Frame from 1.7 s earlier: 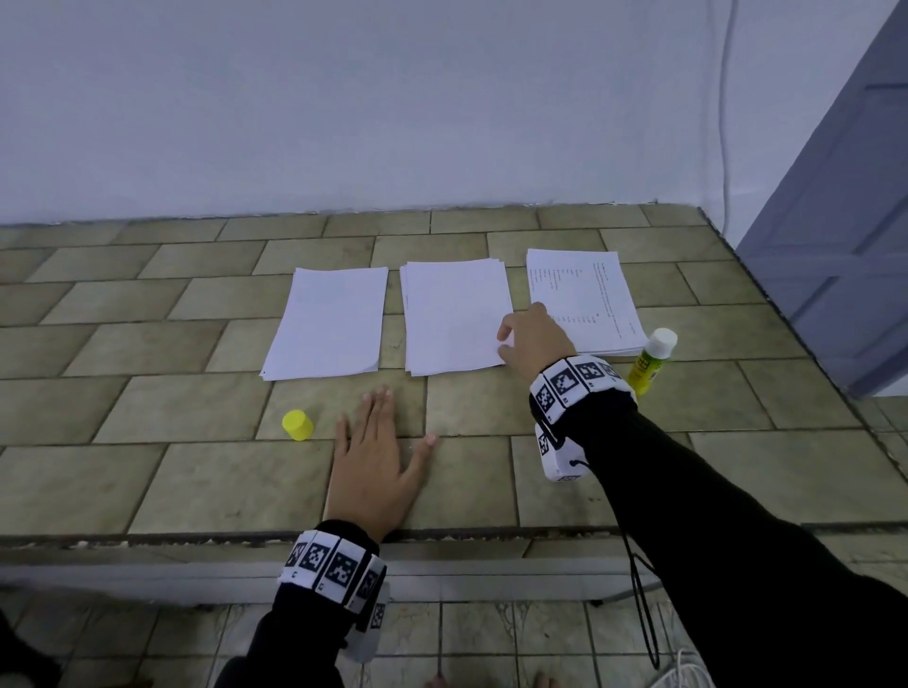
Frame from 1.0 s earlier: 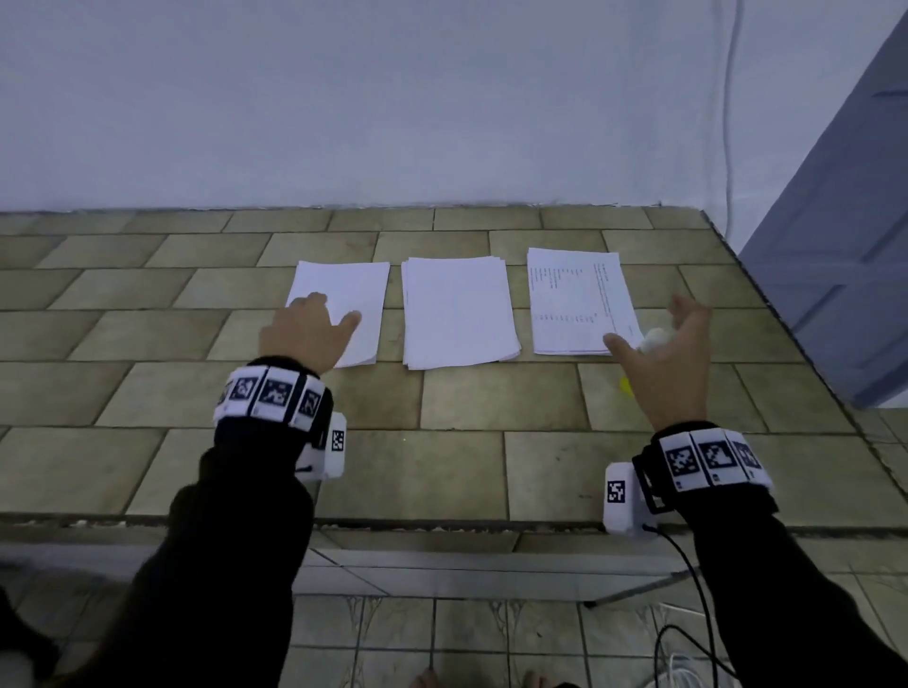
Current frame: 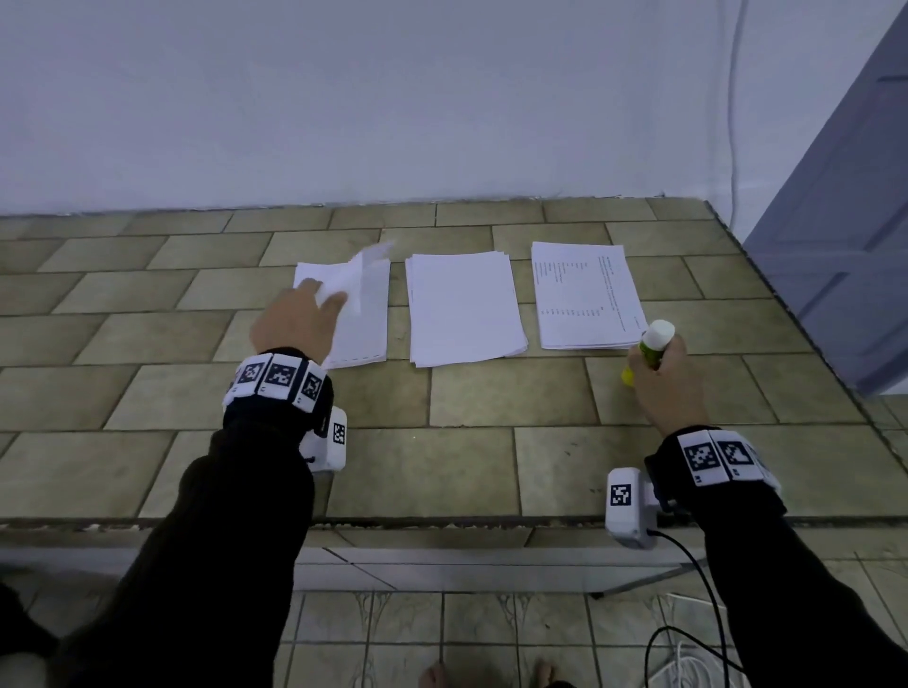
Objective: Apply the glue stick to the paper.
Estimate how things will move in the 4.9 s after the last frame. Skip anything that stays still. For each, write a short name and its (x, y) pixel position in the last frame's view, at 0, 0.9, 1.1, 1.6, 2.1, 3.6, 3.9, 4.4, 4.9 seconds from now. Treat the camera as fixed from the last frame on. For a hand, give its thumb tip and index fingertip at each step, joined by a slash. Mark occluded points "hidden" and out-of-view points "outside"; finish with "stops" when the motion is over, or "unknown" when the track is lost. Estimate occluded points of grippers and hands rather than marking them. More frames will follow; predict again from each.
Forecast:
yellow glue stick: (648, 350) (635, 349) (588, 351) (491, 368) (449, 362) (456, 403) (420, 408) (559, 396) (462, 441)
blank sheet with dashed edge: (340, 288) (499, 431) (497, 431) (497, 444) stops
left hand: (339, 288)/(315, 288) (433, 457)/(460, 409) (434, 431)/(416, 384) (445, 441)/(414, 391) (441, 462)/(416, 411) (453, 466)/(415, 398) (456, 467)/(422, 398) (451, 468)/(415, 398) (412, 435)/(418, 400)
right hand: (634, 350)/(649, 341) (627, 363)/(637, 342) (576, 365)/(583, 343) (484, 378)/(493, 356) (441, 383)/(456, 366) (447, 417)/(454, 407) (408, 423)/(415, 404) (547, 413)/(561, 418) (451, 458)/(461, 452)

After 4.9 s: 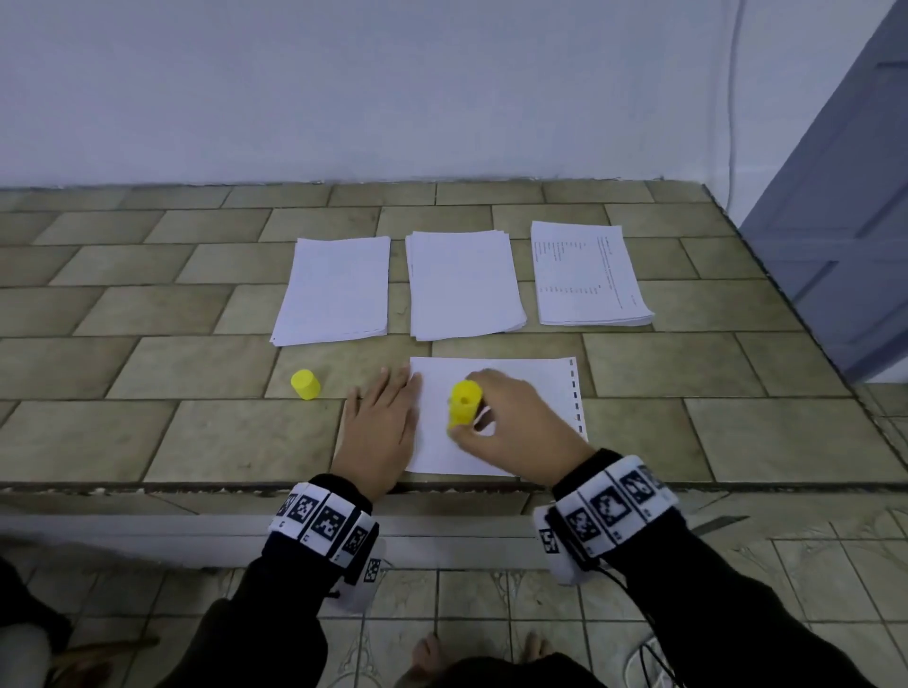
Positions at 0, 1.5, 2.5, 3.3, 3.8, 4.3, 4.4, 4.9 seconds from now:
yellow glue stick: (464, 406) (464, 416) (472, 368) (495, 356) (537, 374) (553, 388) (552, 368) (556, 332)
left hand: (414, 405)/(418, 372) (418, 407)/(420, 372) (419, 404)/(420, 370) (464, 430)/(420, 378) (455, 429)/(412, 371) stops
right hand: (452, 424)/(462, 418) (452, 437)/(457, 417) (467, 391)/(475, 379) (492, 376)/(495, 367) (531, 393)/(527, 379) (544, 409)/(535, 393) (543, 388)/(536, 374) (547, 352)/(543, 311)

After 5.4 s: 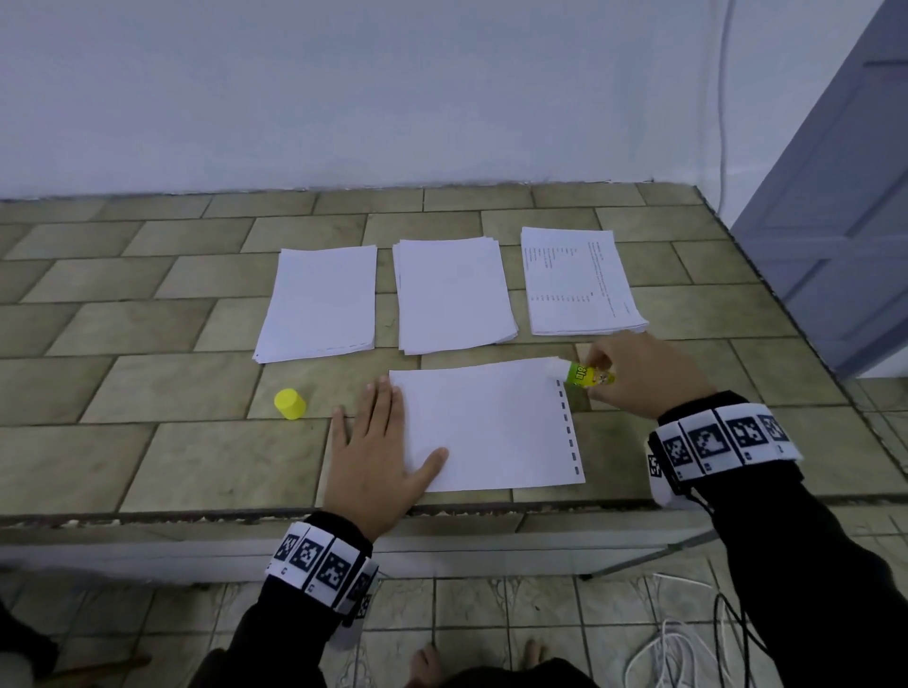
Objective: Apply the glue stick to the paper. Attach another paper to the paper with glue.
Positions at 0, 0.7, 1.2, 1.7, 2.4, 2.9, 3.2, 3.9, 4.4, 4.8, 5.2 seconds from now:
yellow glue stick: (583, 374) (631, 337) stops
printed paper sheet: (579, 279) (579, 279) (579, 279) (577, 276) (463, 321) (459, 371) (463, 360) (479, 426) stops
left hand: (441, 446)/(395, 386) (440, 445)/(400, 388) (434, 437)/(401, 387) (428, 433)/(398, 383) (356, 382)/(361, 364) (390, 394)/(380, 339) (398, 391)/(375, 329) (411, 427)/(420, 412) (412, 434)/(418, 414) (411, 435)/(415, 417) (405, 436)/(410, 420)
right hand: (591, 383)/(591, 367) (620, 346)/(648, 327) (549, 282)/(547, 257) (548, 317)/(561, 306) (512, 356)/(498, 333) (520, 420)/(499, 391) (533, 398)/(531, 365) (550, 431)/(547, 411) (552, 441)/(548, 415) stops

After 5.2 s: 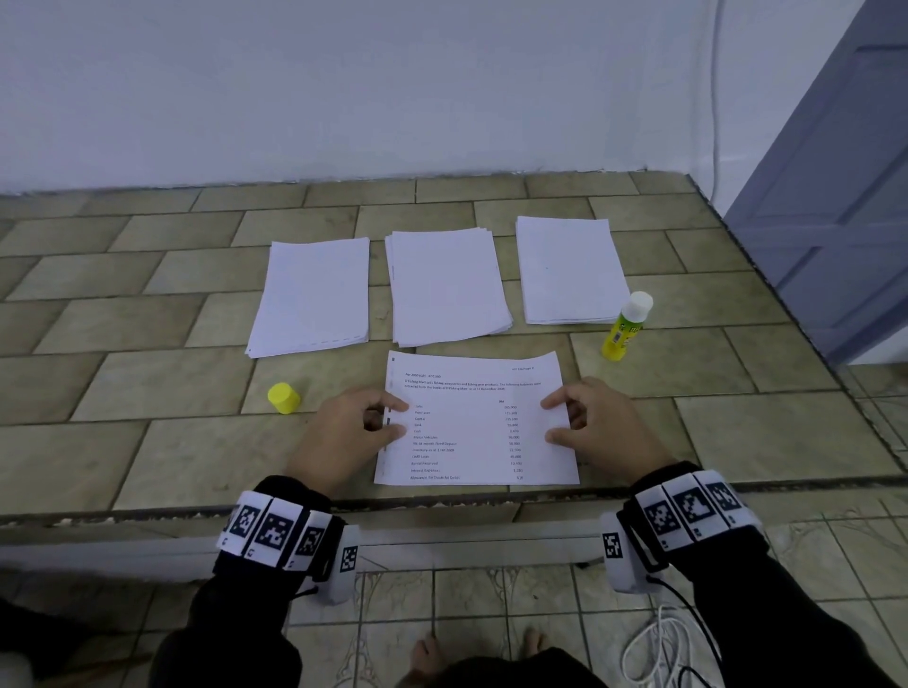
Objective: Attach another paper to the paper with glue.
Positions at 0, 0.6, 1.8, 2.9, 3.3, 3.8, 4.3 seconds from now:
left hand: (401, 428)/(406, 413) (400, 430)/(400, 400) (422, 415)/(410, 382) (423, 417)/(414, 384) (423, 415)/(412, 379) stops
right hand: (547, 432)/(543, 407) (547, 433)/(540, 407) (454, 468)/(468, 386) (434, 428)/(447, 389) (497, 402)/(520, 373) (501, 407)/(516, 362) (531, 374)/(525, 346)

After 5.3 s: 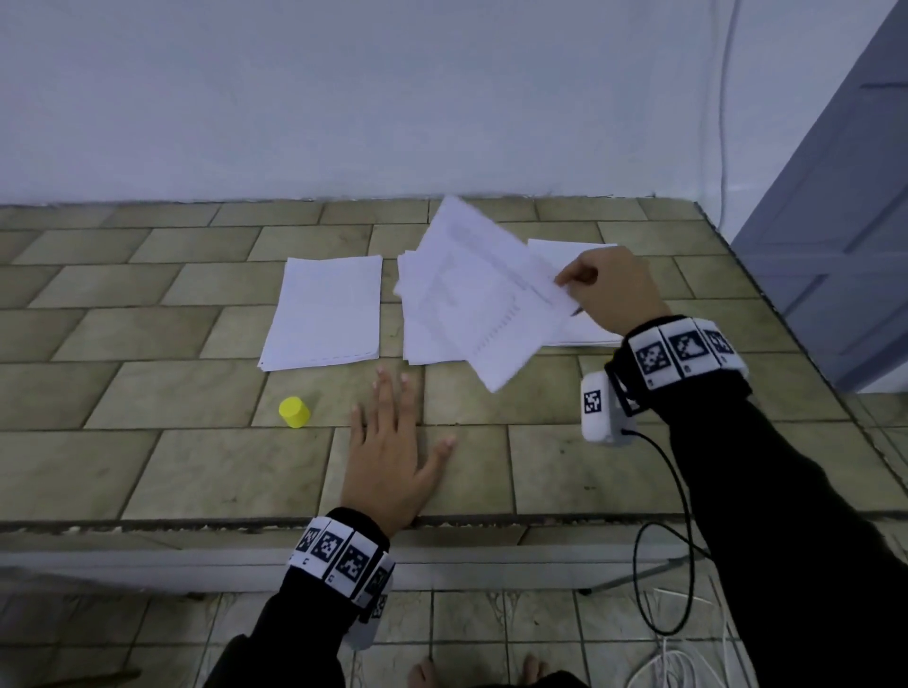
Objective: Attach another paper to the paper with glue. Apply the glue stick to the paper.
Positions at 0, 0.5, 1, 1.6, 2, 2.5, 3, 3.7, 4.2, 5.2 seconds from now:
yellow glue stick: (636, 348) (636, 348) (636, 348) (636, 348) (633, 351) (622, 350) (623, 350) (621, 352) (620, 354) (426, 363)
printed paper sheet: (482, 292) (455, 303) stops
blank white sheet: (326, 311) (326, 311) (326, 311) (326, 311) (326, 311) (326, 308) (326, 303) (505, 394) (492, 441) (491, 445)
left hand: (450, 430)/(406, 375) (450, 432)/(411, 385) (449, 432)/(415, 392) (441, 411)/(416, 387) (361, 295)/(329, 288) (364, 344)/(328, 332) (340, 317)/(320, 308) (456, 433)/(469, 397) (422, 473)/(458, 437) (445, 443)/(404, 380)
right hand: (574, 282)/(556, 285) (511, 331)/(507, 319) (506, 328)/(506, 319) (596, 324)/(669, 290) (614, 352)/(636, 341) (610, 357)/(622, 345) (610, 357)/(621, 344) (611, 360)/(620, 347) (614, 366)/(620, 348) (415, 377)/(429, 369)

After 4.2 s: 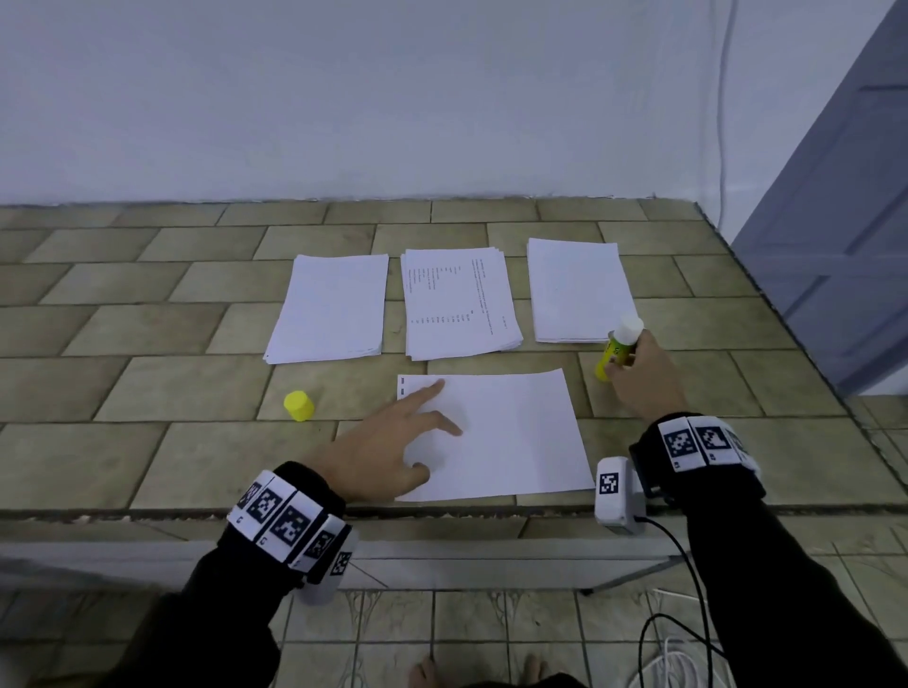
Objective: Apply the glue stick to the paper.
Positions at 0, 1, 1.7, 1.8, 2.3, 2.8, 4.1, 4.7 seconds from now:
yellow glue stick: (619, 349) (429, 356) (509, 361) (542, 359) (487, 377) (448, 398) (444, 452) (585, 445)
left hand: (424, 465)/(459, 431) (446, 435)/(406, 375) (444, 438)/(407, 378) (444, 437)/(407, 379) (450, 443)/(410, 378) (450, 442)/(409, 379) (411, 422)/(411, 383) (408, 421)/(409, 381)
right hand: (613, 362)/(619, 344) (417, 371)/(431, 364) (498, 372)/(510, 362) (530, 372)/(545, 366) (471, 393)/(485, 389) (442, 412)/(453, 398) (434, 470)/(444, 456) (575, 462)/(570, 450)

